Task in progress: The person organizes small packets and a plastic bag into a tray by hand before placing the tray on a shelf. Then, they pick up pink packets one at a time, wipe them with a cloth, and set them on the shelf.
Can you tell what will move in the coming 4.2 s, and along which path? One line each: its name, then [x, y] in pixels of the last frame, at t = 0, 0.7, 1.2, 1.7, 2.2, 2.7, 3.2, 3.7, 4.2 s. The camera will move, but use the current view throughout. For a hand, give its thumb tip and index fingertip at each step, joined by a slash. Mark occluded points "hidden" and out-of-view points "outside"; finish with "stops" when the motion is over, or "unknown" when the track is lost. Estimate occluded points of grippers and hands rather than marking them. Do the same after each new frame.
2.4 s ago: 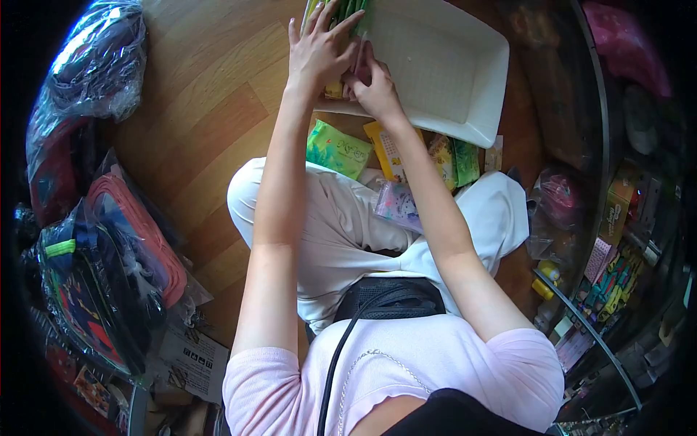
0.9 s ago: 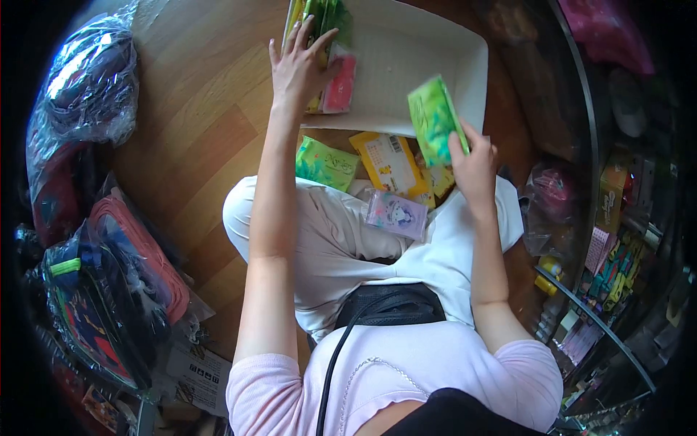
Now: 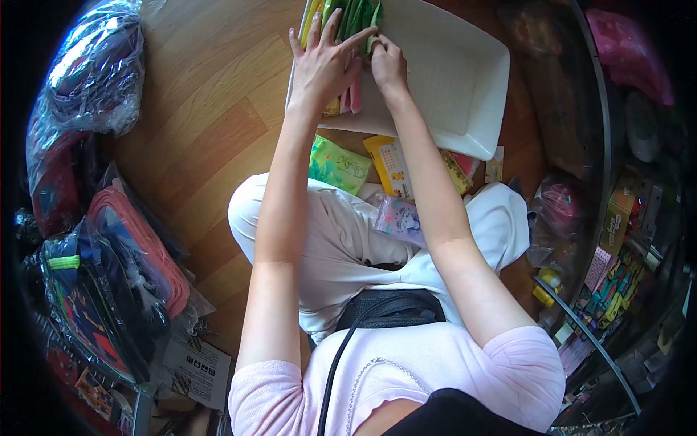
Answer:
green tissue packet: [372, 28] [372, 22] [391, 55] stops
yellow floral packet: [455, 174] [455, 174] [455, 174] [453, 181] [434, 109] [360, 94] [364, 94] [362, 100] [362, 100]
right hand: [377, 39]/[371, 32] [369, 41]/[368, 28] [472, 138]/[468, 130] [459, 187]/[467, 177] [428, 110]/[442, 98] [353, 81]/[365, 54] [361, 87]/[345, 85] [445, 132]/[439, 125] [460, 182]/[460, 163]

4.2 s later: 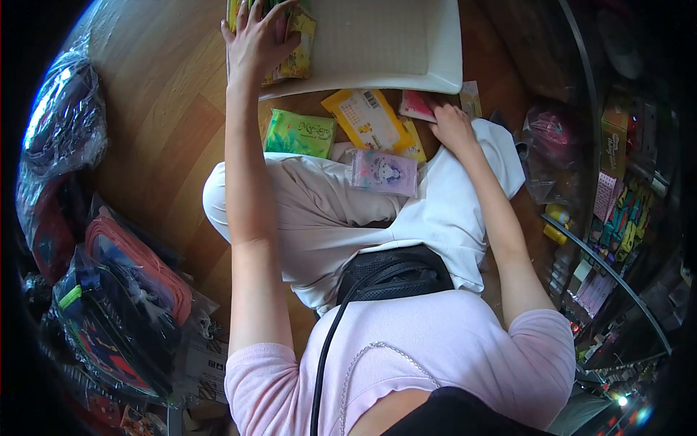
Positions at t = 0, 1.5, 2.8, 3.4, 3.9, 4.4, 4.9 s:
pink packet: [419, 106] outside stops
purple cartoon packet: [384, 172] [384, 172] [344, 29] [308, 31] stops
yellow wet wipes pack: [368, 121] [368, 121] [368, 121] [368, 121] [368, 121] [363, 128] [369, 142]
left hand: [295, 38]/outside [304, 28]/[302, 3] [296, 30]/[296, 3] [305, 32]/[295, 2] [309, 38]/[300, 0] [314, 37]/[304, 2] unknown
right hand: [434, 123]/[430, 104] [375, 19]/[365, 11] [335, 15]/[345, 16] [322, 4]/[300, 14] [400, 94]/[393, 115] [375, 144]/[391, 111] [382, 159]/[393, 142]

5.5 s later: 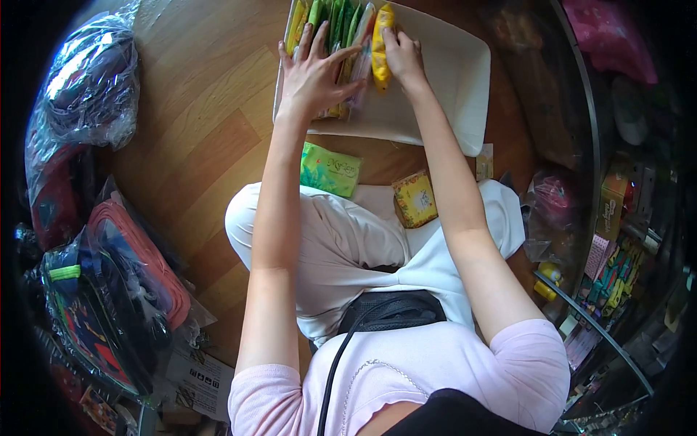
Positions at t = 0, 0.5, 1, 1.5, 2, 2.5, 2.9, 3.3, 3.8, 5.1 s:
small pale yellow flat packet: [485, 161] [485, 161] [485, 161] [485, 161] [489, 154] [479, 124] [410, 100] [382, 108] [368, 98] [368, 98]
yellow floral packet: [416, 199] [416, 199] [416, 199] [416, 199] [416, 199] [416, 199] [416, 199] [416, 199] [416, 199] [400, 41]
left hand: [362, 83]/[361, 45] [361, 81]/[357, 44] [363, 73]/[361, 37] [352, 66]/[355, 39] [351, 62]/[356, 37] [343, 58]/[348, 35] [340, 56]/[344, 33] [341, 57]/[343, 35] [344, 60]/[346, 36] [378, 75]/[386, 59]
right hand: [379, 28]/[387, 33] [376, 27]/[383, 21] [421, 51]/[418, 41] [496, 172]/[506, 167] [483, 151]/[497, 148] [486, 120]/[479, 117] [416, 100]/[416, 96] [387, 117]/[398, 118] [357, 121]/[375, 113] [398, 29]/[411, 32]

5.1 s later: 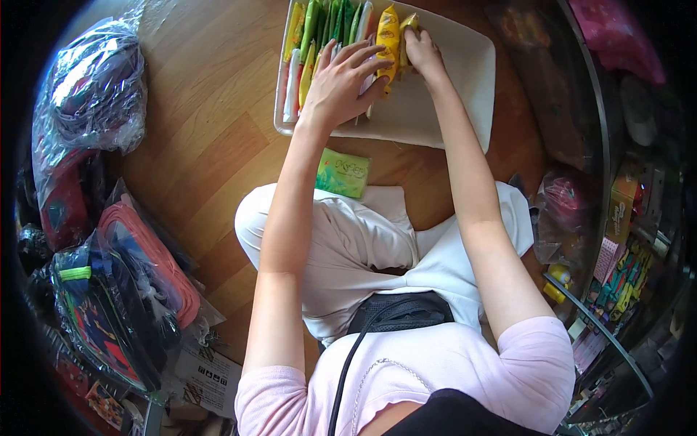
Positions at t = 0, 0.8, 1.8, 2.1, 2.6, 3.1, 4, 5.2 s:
white plastic tray: [388, 73] [388, 73] [388, 73] [388, 73] [388, 73] [388, 65] [388, 85] [453, 158]
pink packet: [336, 90] [336, 90] [336, 90] [336, 90] [336, 90] [334, 82] [334, 103] [438, 157]
green tissue packet: [355, 24] [355, 24] [355, 24] [355, 24] [355, 24] [353, 26] [354, 44] [484, 108]
yellow floral packet: [345, 93] [345, 93] [345, 93] [345, 93] [345, 93] [341, 85] [337, 106] [421, 156]
pink packet: [366, 22] [366, 22] [366, 22] [366, 22] [366, 22] [372, 29] [377, 50] [498, 133]
purple cartoon packet: [363, 80] [363, 80] [363, 80] [363, 80] [363, 80] [360, 79] [355, 102] [452, 162]
yellow wet wipes pack: [387, 46] [387, 46] [387, 46] [387, 46] [387, 46] [383, 44] [382, 65] [493, 159]
small pale yellow flat packet: [370, 107] [370, 107] [370, 107] [370, 107] [370, 107] [374, 101] [369, 123] [440, 189]
yellow floral packet: [406, 41] [404, 44] [404, 44] [404, 44] [404, 44] [404, 41] [408, 63] [508, 176]
green tissue packet: [341, 173] [334, 173] [410, 88] [395, 91] [399, 90] [399, 92] [399, 113] [457, 212]
left hand: [383, 78]/[391, 61] [332, 55]/[332, 35] [306, 49]/[317, 30] [310, 50]/[319, 31] [300, 48]/[311, 32] [276, 79]/[284, 80] [277, 102]/[285, 100] [349, 90]/[346, 101]
right hand: [404, 30]/[417, 33] [357, 182]/[359, 163] [398, 105]/[413, 97] [383, 122]/[394, 105] [399, 112]/[400, 104] [481, 131]/[501, 124] [476, 158]/[466, 148] [519, 257]/[508, 237]

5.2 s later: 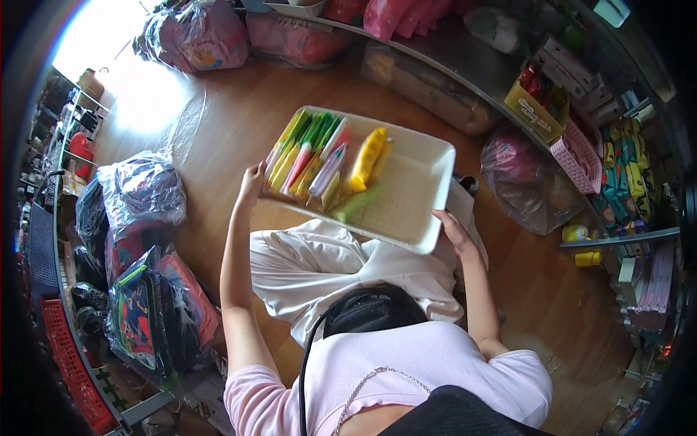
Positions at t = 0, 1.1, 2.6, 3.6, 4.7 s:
white plastic tray: [359, 178] [332, 175] stops
pink packet: [297, 167] [283, 186] stops
green tissue packet: [328, 133] [292, 150] stops
yellow floral packet: [308, 177] [300, 189] hidden hidden hidden
pink packet: [338, 138] [298, 151] stops
purple cartoon packet: [328, 171] [313, 178] hidden hidden hidden
yellow wet wipes pack: [368, 158] [341, 162] [305, 148] stops
yellow floral packet: [382, 160] hidden [320, 147] stops
green tissue packet: [357, 203] [339, 200] [325, 200] stops
clear and teal plastic bag of white cotton: [495, 31] hidden [491, 27] [500, 28] [398, 113]
left hand: [263, 161]/[270, 169] [259, 188]/[264, 189] [318, 178]/[319, 173] stops
right hand: [432, 210]/[425, 206] [342, 187]/[356, 177] [483, 33]/[493, 7] [511, 44]/[520, 39] [410, 118]/[411, 118]

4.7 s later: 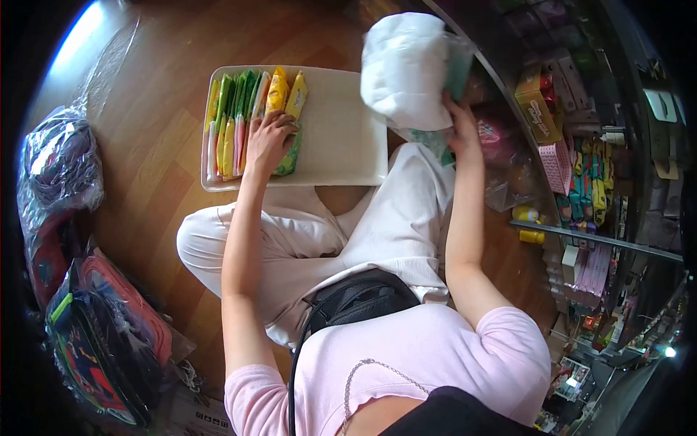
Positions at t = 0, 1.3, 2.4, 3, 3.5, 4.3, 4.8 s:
clear and teal plastic bag of white cotton: [416, 74] [329, 133] [347, 113] [335, 119] stops
left hand: [292, 138]/[295, 130] [293, 136]/[294, 128] [294, 136]/[294, 130] [294, 135]/[294, 129] [294, 136]/[294, 129] [294, 132]/[296, 122] [197, 130]/[189, 126]
right hand: [444, 91]/[437, 88] [343, 125]/[351, 113] [383, 91]/[383, 96] [359, 121]/[364, 122] [307, 150]/[319, 107] [299, 163]/[309, 118] [392, 122]/[399, 118]

